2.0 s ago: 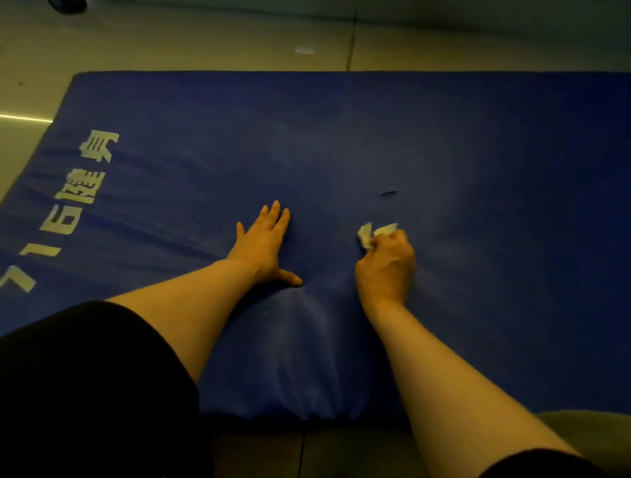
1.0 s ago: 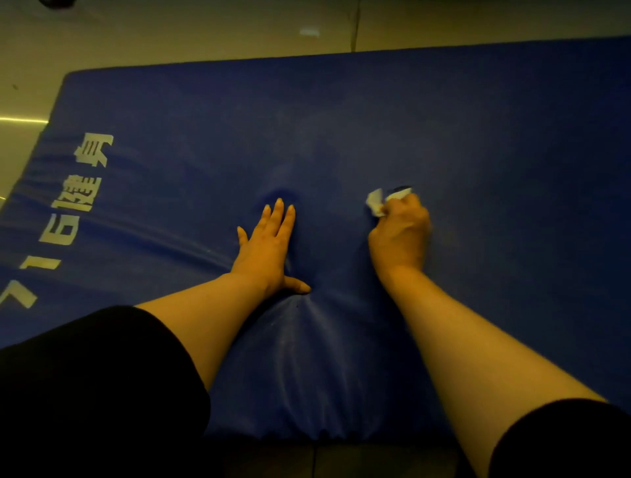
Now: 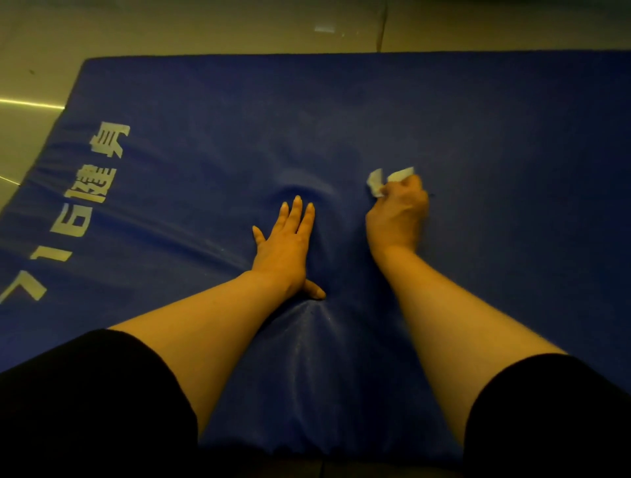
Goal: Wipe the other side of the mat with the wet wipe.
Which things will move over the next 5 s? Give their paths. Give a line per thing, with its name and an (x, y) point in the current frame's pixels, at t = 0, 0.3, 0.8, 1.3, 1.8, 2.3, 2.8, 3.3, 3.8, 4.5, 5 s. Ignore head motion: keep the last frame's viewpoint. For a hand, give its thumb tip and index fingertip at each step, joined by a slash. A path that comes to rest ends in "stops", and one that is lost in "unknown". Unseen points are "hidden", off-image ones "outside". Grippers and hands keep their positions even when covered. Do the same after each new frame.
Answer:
white crumpled wet wipe: (387, 180) (377, 168) (398, 143) (387, 114) (381, 97) (387, 86) (366, 70) (354, 54) (375, 50) (425, 71) (415, 82)
left hand: (326, 295)/(310, 202) (330, 246)/(306, 194) (311, 213)/(322, 150) (319, 193)/(329, 112) (320, 195)/(328, 110) (337, 142)/(325, 89) (334, 156)/(331, 76) (336, 157)/(335, 75) (356, 157)/(347, 74) stops
right hand: (388, 193)/(388, 186) (383, 180)/(378, 173) (397, 144)/(403, 144) (399, 123)/(400, 115) (385, 111)/(385, 105) (393, 98)/(395, 90) (370, 80)/(370, 75) (354, 62)/(354, 66) (381, 53)/(380, 54) (432, 80)/(432, 77) (422, 85)/(422, 90)

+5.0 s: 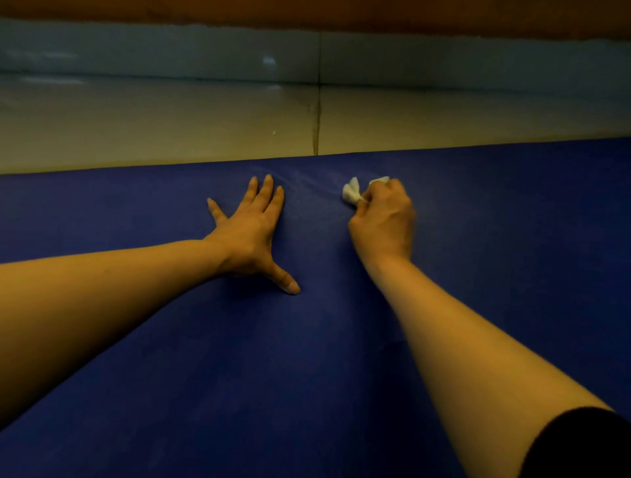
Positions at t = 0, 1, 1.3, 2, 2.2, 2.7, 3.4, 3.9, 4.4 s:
white crumpled wet wipe: (361, 191) (342, 248) (366, 248) (320, 290) (318, 304) (355, 313) (368, 363) (349, 442) outside
left hand: (299, 293)/(281, 186) (304, 367)/(293, 255) (303, 366)/(294, 254) (302, 361)/(292, 255) (301, 362)/(292, 255) (301, 364)/(292, 255) (314, 431)/(306, 363) outside/(317, 448) outside
right hand: (370, 195)/(371, 198) (351, 260)/(354, 242) (372, 261)/(382, 243) (328, 311)/(324, 290) (326, 317)/(328, 306) (370, 332)/(365, 325) (375, 391)/(371, 378) (359, 472)/(348, 437) outside

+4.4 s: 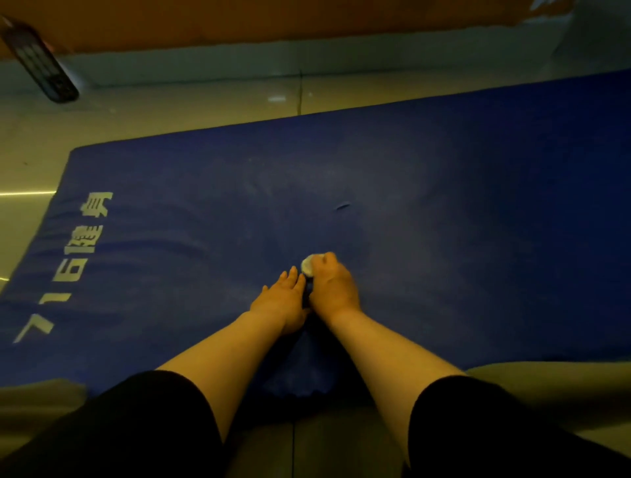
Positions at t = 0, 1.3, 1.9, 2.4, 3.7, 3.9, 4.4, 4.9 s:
white crumpled wet wipe: (311, 264) (348, 294) (333, 334) (332, 348) (369, 336) (425, 311) (401, 300) (378, 291)
left hand: (308, 307)/(303, 268) (299, 365)/(290, 319) (296, 394)/(287, 339) (298, 389)/(289, 339) (344, 349)/(340, 311) (346, 345)/(339, 307) (347, 342)/(337, 304) (345, 328)/(333, 292)
right hand: (315, 269)/(313, 263) (356, 299)/(358, 294) (343, 346)/(341, 331) (340, 363)/(337, 346) (378, 348)/(375, 335) (437, 323)/(434, 312) (412, 310)/(408, 299) (388, 298)/(383, 290)

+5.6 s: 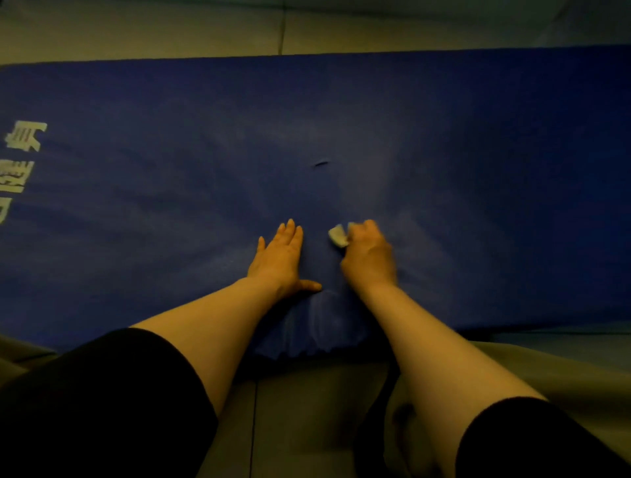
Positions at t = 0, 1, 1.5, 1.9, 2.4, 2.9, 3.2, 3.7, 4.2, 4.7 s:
white crumpled wet wipe: (341, 235) (360, 201) (366, 186) (355, 173) (350, 151) (318, 132) (341, 108) (339, 88) (328, 75) (317, 65)
left hand: (320, 284)/(297, 221) (322, 284)/(297, 220) (324, 284)/(300, 213) (327, 259)/(302, 188) (296, 150)/(291, 120) (298, 112)/(294, 88) (292, 93)/(287, 71) (292, 94)/(286, 72) (292, 94)/(285, 76) (291, 96)/(285, 77)
right hand: (352, 244)/(351, 235) (376, 209)/(372, 205) (380, 192)/(378, 188) (366, 181)/(364, 180) (359, 160)/(355, 165) (326, 145)/(323, 146) (350, 119)/(346, 124) (347, 96)/(344, 100) (333, 81)/(332, 84) (320, 70)/(318, 73)

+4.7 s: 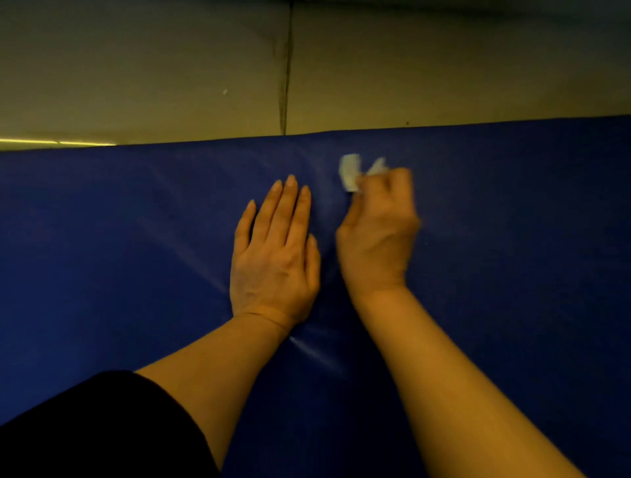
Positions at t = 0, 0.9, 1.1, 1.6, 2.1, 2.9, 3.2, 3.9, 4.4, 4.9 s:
white crumpled wet wipe: (358, 172) (383, 126) (405, 121) (446, 171) (408, 229) (425, 268) (427, 277) (384, 339) (375, 380) (377, 415)
left hand: (307, 232)/(295, 186) (319, 234)/(308, 187) (318, 233)/(307, 187) (320, 234)/(308, 188) (335, 284)/(323, 226) (368, 406)/(327, 311) (367, 404)/(326, 313) (370, 403)/(329, 313) (369, 398)/(330, 311) (365, 421)/(355, 366)
right hand: (363, 186)/(358, 185) (386, 152)/(382, 142) (424, 144)/(411, 137) (457, 185)/(451, 183) (415, 249)/(413, 233) (441, 287)/(436, 266) (450, 290)/(444, 276) (395, 347)/(398, 349) (373, 384)/(391, 386) (386, 427)/(389, 433)

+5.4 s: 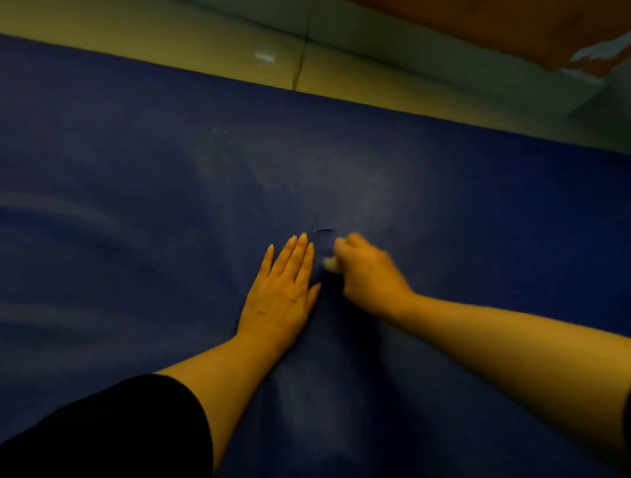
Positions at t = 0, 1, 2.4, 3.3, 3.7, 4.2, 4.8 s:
white crumpled wet wipe: (332, 263) (365, 279) (360, 386) (361, 442) (391, 452) outside outside
blue padded gym mat: (323, 239) (323, 239) (323, 239) (323, 239) (330, 243) (205, 297) (176, 347)
left hand: (315, 283)/(302, 251) (316, 278)/(307, 241) (312, 448)/(308, 380) (273, 474)/(308, 405) outside/(317, 449) outside outside/(208, 460)
right hand: (336, 262)/(339, 260) (370, 280)/(375, 281) (379, 400)/(375, 393) (382, 468)/(380, 448) outside/(419, 453) outside outside

